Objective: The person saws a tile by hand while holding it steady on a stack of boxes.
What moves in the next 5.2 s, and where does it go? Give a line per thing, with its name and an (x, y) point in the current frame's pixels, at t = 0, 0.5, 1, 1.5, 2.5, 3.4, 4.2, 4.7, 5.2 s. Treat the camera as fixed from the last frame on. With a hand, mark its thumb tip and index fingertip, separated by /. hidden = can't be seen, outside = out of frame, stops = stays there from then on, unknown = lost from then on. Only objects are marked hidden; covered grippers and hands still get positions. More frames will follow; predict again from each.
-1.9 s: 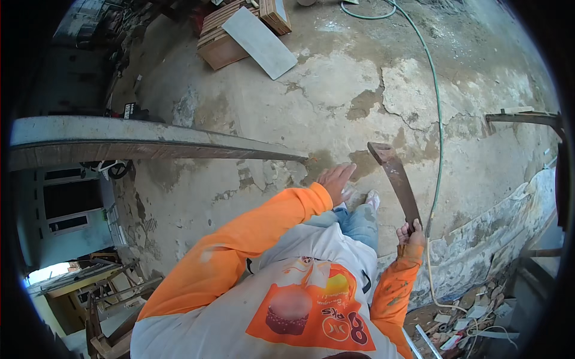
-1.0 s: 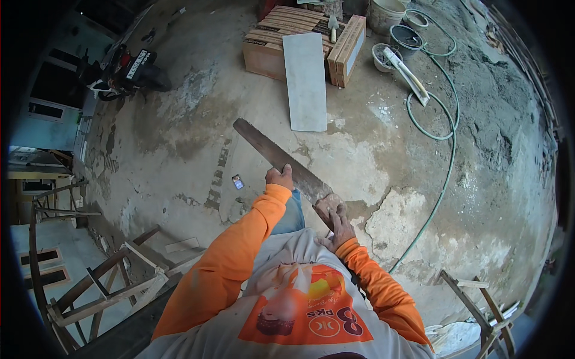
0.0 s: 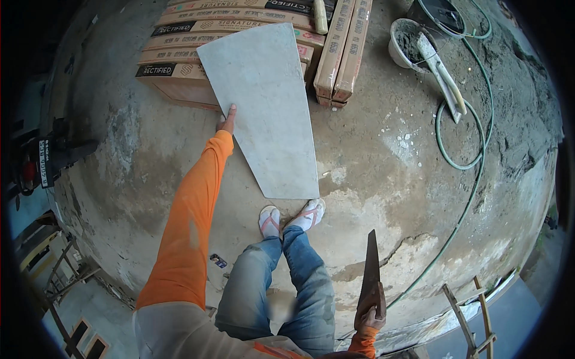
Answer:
hand saw with wooden handle: (371, 274) (379, 247) (401, 178) (364, 145) (356, 143) (353, 142) (373, 114) (369, 126) (379, 117)
light grey rectangular tile: (268, 117) (333, 106) (342, 122) (343, 128) (347, 117) (348, 116) (344, 113) (348, 118) (348, 120)
left hand: (235, 105)/(229, 116) (307, 85)/(293, 91) (315, 88)/(302, 82) (354, 58)/(353, 30) (388, 48)/(370, 41) (389, 48)/(369, 42) (386, 42)/(371, 40) stops
right hand: (374, 307)/(379, 292) (372, 286)/(379, 275) (369, 242)/(381, 228) (330, 199)/(338, 200) (318, 199)/(339, 192) (317, 203)/(332, 189) (339, 172)/(357, 159) (337, 188)/(355, 170) (348, 180)/(366, 164)

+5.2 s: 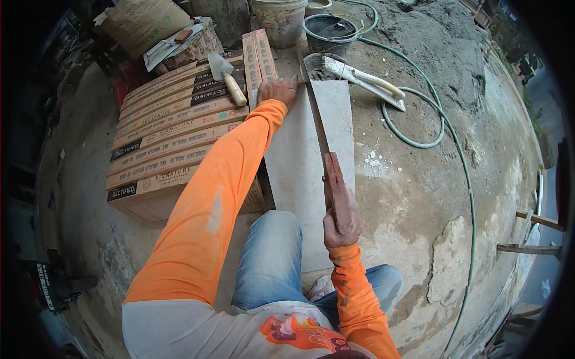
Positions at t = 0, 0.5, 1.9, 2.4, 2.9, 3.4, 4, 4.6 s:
hand saw with wooden handle: (322, 139) (318, 128) (312, 147) (306, 147) (313, 148) (309, 140) (311, 91) (309, 135)
light grey rectangular tile: (309, 171) (311, 174) (296, 157) (294, 153) (299, 154) (296, 157) (302, 156) (296, 154)
left hand: (294, 79)/(287, 87) (298, 84)/(288, 92) (285, 65)/(277, 77) (280, 64)/(273, 75) (287, 68)/(280, 79) (285, 64)/(277, 75) (295, 67)/(288, 78) (287, 67)/(279, 78)
right hand: (333, 215)/(338, 187) (332, 199)/(336, 170) (321, 226)/(326, 187) (317, 228)/(316, 184) (317, 230)/(320, 195) (317, 221)/(323, 186) (317, 164)/(329, 134) (320, 211)/(325, 174)

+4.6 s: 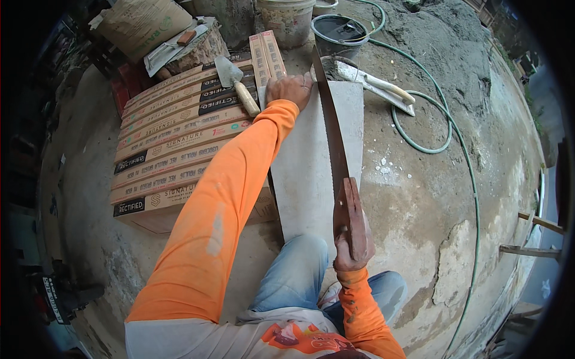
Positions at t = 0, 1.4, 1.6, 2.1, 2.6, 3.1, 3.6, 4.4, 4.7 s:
hand saw with wooden handle: (337, 156) (339, 164) (342, 138) (338, 125) (335, 107) (335, 110) (335, 123) (339, 125) (346, 186)
right hand: (346, 233)/(353, 199) (349, 238)/(354, 209) (351, 219)/(357, 191) (347, 207)/(353, 181) (350, 191)/(352, 172) (350, 191)/(355, 169) (346, 206)/(353, 177) (349, 202)/(357, 177) (350, 257)/(359, 224)

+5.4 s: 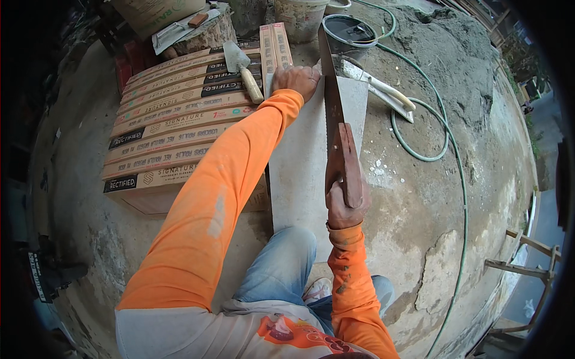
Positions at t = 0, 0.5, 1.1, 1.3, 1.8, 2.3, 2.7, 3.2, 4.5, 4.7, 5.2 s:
hand saw with wooden handle: (334, 111) (334, 116) (339, 179) (336, 132) (335, 117) (334, 115) (336, 132) (335, 124) (335, 180) (337, 111) (333, 115)
right hand: (339, 186)/(349, 162) (341, 199)/(349, 170) (341, 253)/(349, 221) (341, 214)/(349, 188) (339, 197)/(351, 168) (340, 189)/(350, 164) (343, 215)/(351, 184) (337, 200)/(350, 176) (338, 257)/(347, 223) (340, 184)/(350, 161) (335, 189)/(345, 165)

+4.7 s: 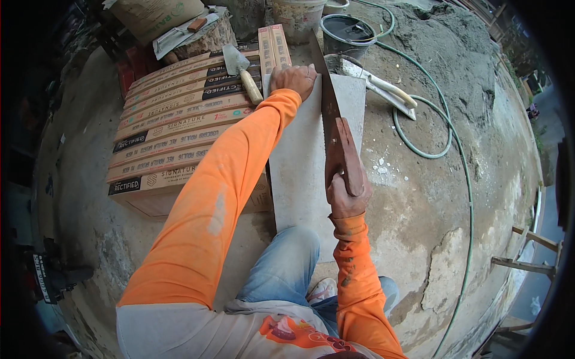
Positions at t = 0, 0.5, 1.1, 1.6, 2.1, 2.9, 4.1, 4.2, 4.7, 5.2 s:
hand saw with wooden handle: (331, 108) (327, 112) (327, 169) (335, 187) (334, 193) (327, 127) (331, 157) (327, 138) (327, 132) (325, 123)
right hand: (337, 181)/(346, 157) (332, 186)/(341, 162) (337, 250)/(344, 214) (345, 265)/(350, 228) (340, 268)/(347, 230) (336, 198)/(345, 175) (337, 233)/(347, 206) (337, 216)/(346, 191) (340, 210)/(348, 184) (334, 205)/(344, 179)

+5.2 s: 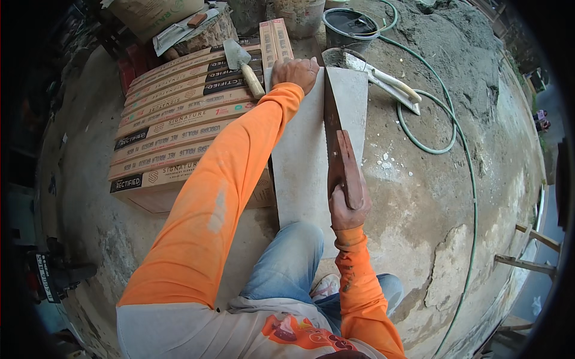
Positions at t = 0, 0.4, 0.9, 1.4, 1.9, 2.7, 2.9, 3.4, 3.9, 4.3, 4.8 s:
hand saw with wooden handle: (332, 118) (336, 154) (334, 141) (334, 129) (334, 119) (341, 191) (335, 119) (337, 120) (335, 125) (334, 169) (351, 193)
light grey rectangular tile: (317, 156) (316, 154) (315, 155) (318, 156) (319, 156) (318, 154) (321, 156) (322, 156) (320, 154) (313, 157) (329, 151)
right hand: (340, 201)/(351, 175) (345, 232)/(353, 199) (344, 221)/(354, 187) (343, 209)/(353, 180) (341, 197)/(351, 171) (347, 264)/(355, 223) (341, 198)/(350, 175) (342, 202)/(351, 177) (339, 206)/(350, 181) (336, 250)/(349, 224) (364, 282)/(369, 241)

